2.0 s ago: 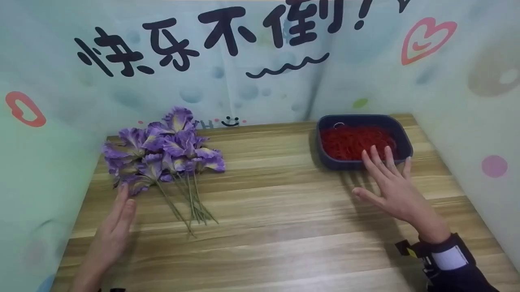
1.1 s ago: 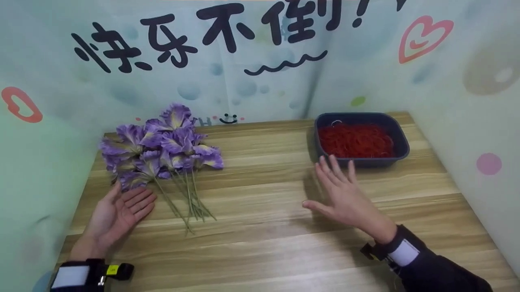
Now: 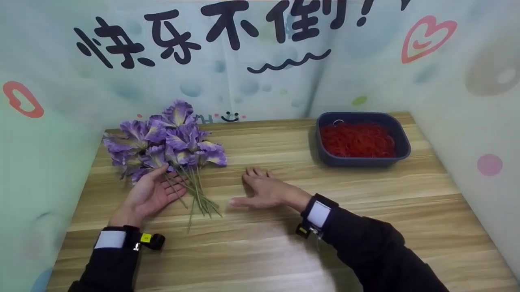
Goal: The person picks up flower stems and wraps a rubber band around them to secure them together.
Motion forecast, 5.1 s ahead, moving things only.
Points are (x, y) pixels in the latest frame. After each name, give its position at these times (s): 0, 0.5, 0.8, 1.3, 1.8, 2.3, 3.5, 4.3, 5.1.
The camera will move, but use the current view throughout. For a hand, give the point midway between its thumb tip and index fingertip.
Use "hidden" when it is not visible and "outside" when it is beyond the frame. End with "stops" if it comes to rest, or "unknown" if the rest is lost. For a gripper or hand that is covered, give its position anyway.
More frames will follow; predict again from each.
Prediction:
bunch of purple artificial flowers: (168, 151) (175, 151) (182, 150) (182, 149) (179, 150) (171, 149) (156, 156) (170, 161) (189, 159)
left hand: (172, 162) (192, 159) (199, 158) (208, 161) (215, 161) (209, 150) (186, 152) (198, 157) (214, 160)
right hand: (236, 181) (214, 183) (217, 181) (223, 175) (218, 184) (221, 178) (229, 197) (263, 191) (363, 140)

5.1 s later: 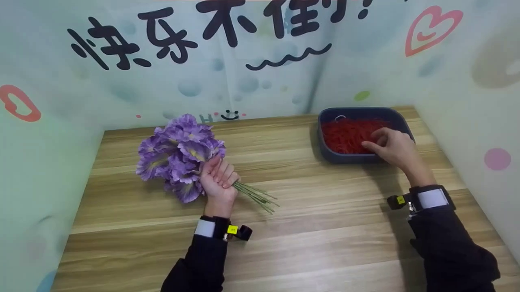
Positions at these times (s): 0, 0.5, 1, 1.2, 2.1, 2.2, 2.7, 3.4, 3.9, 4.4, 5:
bunch of purple artificial flowers: (188, 161) (191, 159) (191, 158) (190, 159) (191, 160) (191, 160) (191, 159) (190, 159) (186, 158) (185, 152) (190, 150)
red rubber band: hidden hidden hidden hidden hidden hidden hidden hidden hidden (316, 168) (291, 195)
right hand: (366, 136) (366, 137) (370, 133) (367, 133) (363, 136) (363, 136) (372, 125) (376, 117) (351, 131) (321, 160) (297, 186)

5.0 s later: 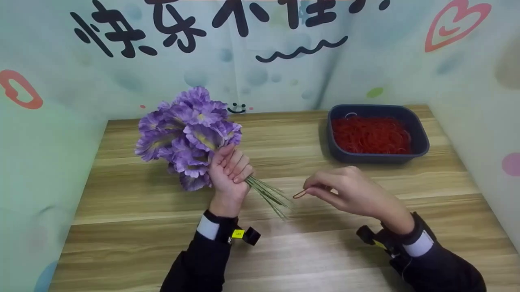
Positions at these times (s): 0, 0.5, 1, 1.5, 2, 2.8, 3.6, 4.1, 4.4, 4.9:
bunch of purple artificial flowers: (196, 144) (194, 143) (201, 142) (202, 142) (202, 141) (200, 142) (184, 146) (161, 154) (159, 153) (170, 150)
red rubber band: (300, 194) (305, 197) (285, 195) (273, 182) (270, 188) (271, 189) (269, 188) (256, 205) (258, 207) (273, 193)
left hand: (226, 151) (225, 150) (231, 152) (232, 152) (233, 153) (230, 154) (218, 156) (199, 153) (201, 153) (218, 156)
right hand: (306, 185) (309, 188) (293, 186) (282, 177) (275, 185) (270, 189) (269, 193) (258, 220) (261, 225) (280, 196)

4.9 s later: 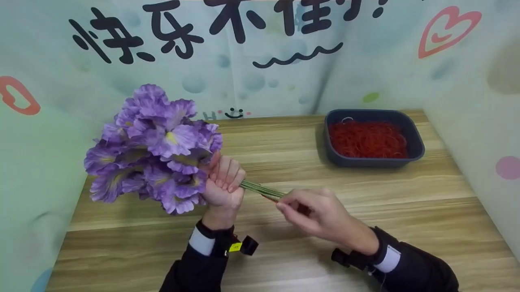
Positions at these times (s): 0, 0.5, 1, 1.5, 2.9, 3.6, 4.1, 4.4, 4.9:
bunch of purple artificial flowers: (167, 156) (173, 154) (173, 155) (204, 147) (180, 156) (163, 160) stops
red rubber band: (270, 198) (275, 197) (271, 202) (283, 196) (268, 208) (260, 211) stops
left hand: (215, 161) (223, 163) (223, 163) (241, 168) (218, 169) (212, 168) (213, 169) (215, 170) (218, 171)
right hand: (277, 201) (281, 190) (277, 202) (291, 172) (260, 214) (255, 223) (258, 223) (259, 223) (262, 221)

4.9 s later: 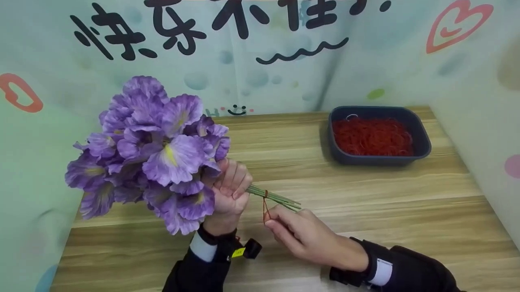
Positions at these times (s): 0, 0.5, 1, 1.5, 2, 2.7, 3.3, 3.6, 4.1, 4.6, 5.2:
bunch of purple artificial flowers: (164, 160) (164, 160) (166, 159) (159, 159) (153, 160) (149, 160) (150, 160) (157, 158) (168, 156) (180, 155) (173, 155)
red rubber band: (266, 207) (270, 203) (279, 199) (280, 197) (282, 196) (283, 193) (284, 197) (285, 201) (281, 206) (282, 205) (277, 203)
left hand: (221, 169) (221, 170) (223, 171) (218, 170) (208, 171) (204, 170) (205, 172) (209, 172) (214, 170) (221, 170) (215, 167)
right hand: (265, 220) (277, 209) (290, 197) (297, 195) (300, 194) (299, 188) (295, 189) (293, 189) (284, 192) (283, 193) (286, 179)

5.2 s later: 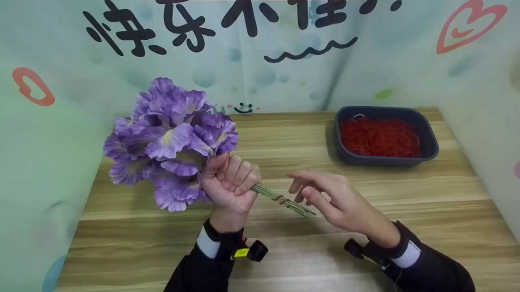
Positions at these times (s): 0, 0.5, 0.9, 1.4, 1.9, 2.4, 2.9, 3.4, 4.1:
bunch of purple artificial flowers: (181, 150) (188, 150) (192, 150) (195, 151) (208, 139) (231, 127) (269, 122) (289, 127) (287, 131)
red rubber band: (283, 200) (286, 201) (283, 199) (282, 200) (293, 187) (302, 190) (292, 206) (290, 210) (290, 212)
left hand: (222, 164) (228, 163) (229, 161) (230, 159) (259, 148) (269, 164) (279, 169) (288, 174) (286, 178)
right hand: (292, 177) (278, 189) (281, 198) (283, 200) (293, 191) (300, 192) (291, 209) (287, 214) (289, 215)

